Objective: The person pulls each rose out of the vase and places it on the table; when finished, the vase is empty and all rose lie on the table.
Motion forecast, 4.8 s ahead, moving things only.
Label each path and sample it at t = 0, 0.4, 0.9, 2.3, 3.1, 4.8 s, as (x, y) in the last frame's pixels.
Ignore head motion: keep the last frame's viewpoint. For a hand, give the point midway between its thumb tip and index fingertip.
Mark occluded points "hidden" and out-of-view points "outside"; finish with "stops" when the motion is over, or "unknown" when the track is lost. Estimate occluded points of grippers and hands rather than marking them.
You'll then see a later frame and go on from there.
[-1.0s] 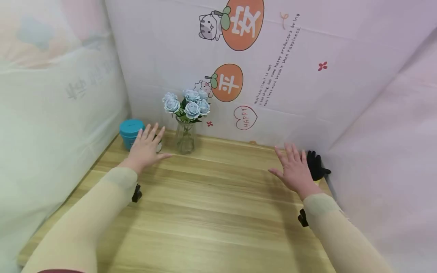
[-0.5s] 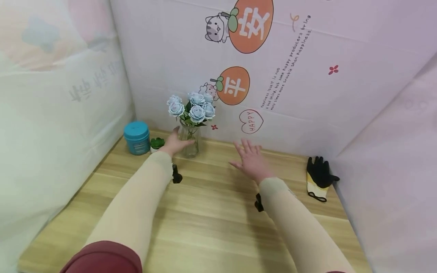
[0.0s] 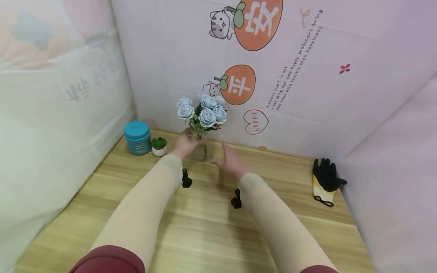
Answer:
clear glass vase: (199, 149) (219, 157) (227, 165) (232, 165) stops
pale blue rose: (219, 115) (241, 129) (258, 138) (259, 138) (341, 109) (300, 183)
pale blue rose: (208, 118) (228, 131) (243, 139) stops
pale blue rose: (208, 102) (232, 114) (248, 121) stops
pale blue rose: (186, 112) (206, 120) (222, 127) (224, 131) stops
pale blue rose: (184, 102) (207, 111) (223, 116) stops
pale blue rose: (219, 101) (244, 114) (261, 121) stops
left hand: (204, 134) (222, 145) (230, 149) (238, 153) stops
right hand: (222, 150) (226, 149) (232, 152) (256, 140) (328, 118) (304, 172)

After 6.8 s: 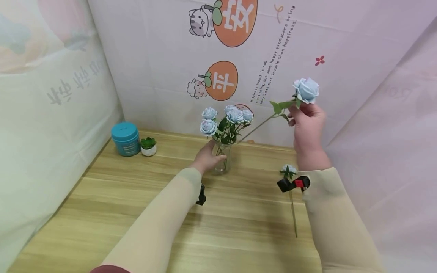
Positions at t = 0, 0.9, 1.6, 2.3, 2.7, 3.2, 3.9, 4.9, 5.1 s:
pale blue rose: (306, 92) (273, 162) (270, 164) stops
pale blue rose: (235, 116) (235, 116) (235, 116) (235, 116) (235, 116) (232, 115) (276, 76) (253, 159) (252, 163)
right hand: (293, 104) (277, 172) (279, 167) (243, 130) (239, 130) (233, 127) (266, 93) (256, 169) (256, 173)

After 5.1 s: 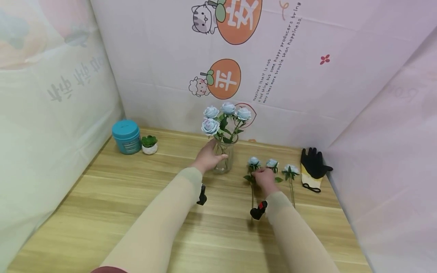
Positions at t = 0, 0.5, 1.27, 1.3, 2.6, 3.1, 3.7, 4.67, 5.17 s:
clear glass vase: (223, 157) (223, 157) (223, 157) (223, 157) (212, 154) (212, 150) stops
pale blue rose: (253, 163) (244, 163) stops
pale blue rose: (210, 127) (210, 127) (211, 128) (211, 130) (241, 144) (229, 159) (233, 158) stops
pale blue rose: (211, 112) (211, 112) (211, 112) (211, 112) (199, 111) (200, 111) (200, 111) (209, 115) (205, 75)
pale blue rose: (229, 109) (229, 109) (229, 109) (229, 109) (218, 108) stops
pale blue rose: (244, 114) (244, 114) (244, 114) (244, 114) (231, 114) stops
left hand: (227, 145) (228, 145) (226, 145) (226, 145) (215, 144) (215, 145) (216, 146) (215, 125) (212, 89)
right hand: (257, 173) (239, 142) (219, 135) (220, 135) (244, 151) (234, 159) (219, 152) stops

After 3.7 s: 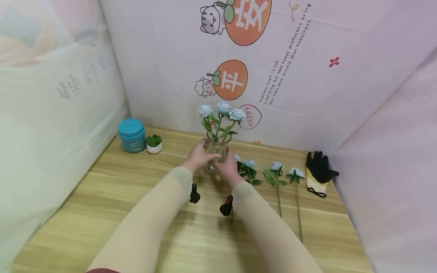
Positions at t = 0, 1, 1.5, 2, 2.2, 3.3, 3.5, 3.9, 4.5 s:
pale blue rose: (205, 111) (215, 116) (212, 75) (169, 81) (165, 119) hidden hidden (163, 153) (163, 153)
pale blue rose: (223, 109) (223, 109) (223, 109) (223, 109) (223, 109) (223, 109) (223, 109) (223, 109) (232, 113)
left hand: (220, 147) (220, 125) (219, 90) (174, 96) (166, 129) unknown

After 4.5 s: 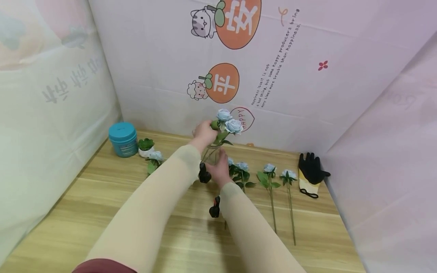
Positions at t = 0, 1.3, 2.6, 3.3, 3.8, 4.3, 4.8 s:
pale blue rose: (224, 116) (177, 88) (178, 155) stops
pale blue rose: (234, 127) (234, 127) (234, 127) (234, 133) (222, 115) (170, 81) (181, 131)
left hand: (222, 127) (182, 106) (183, 138) (229, 140) (226, 121) (185, 93) (180, 138)

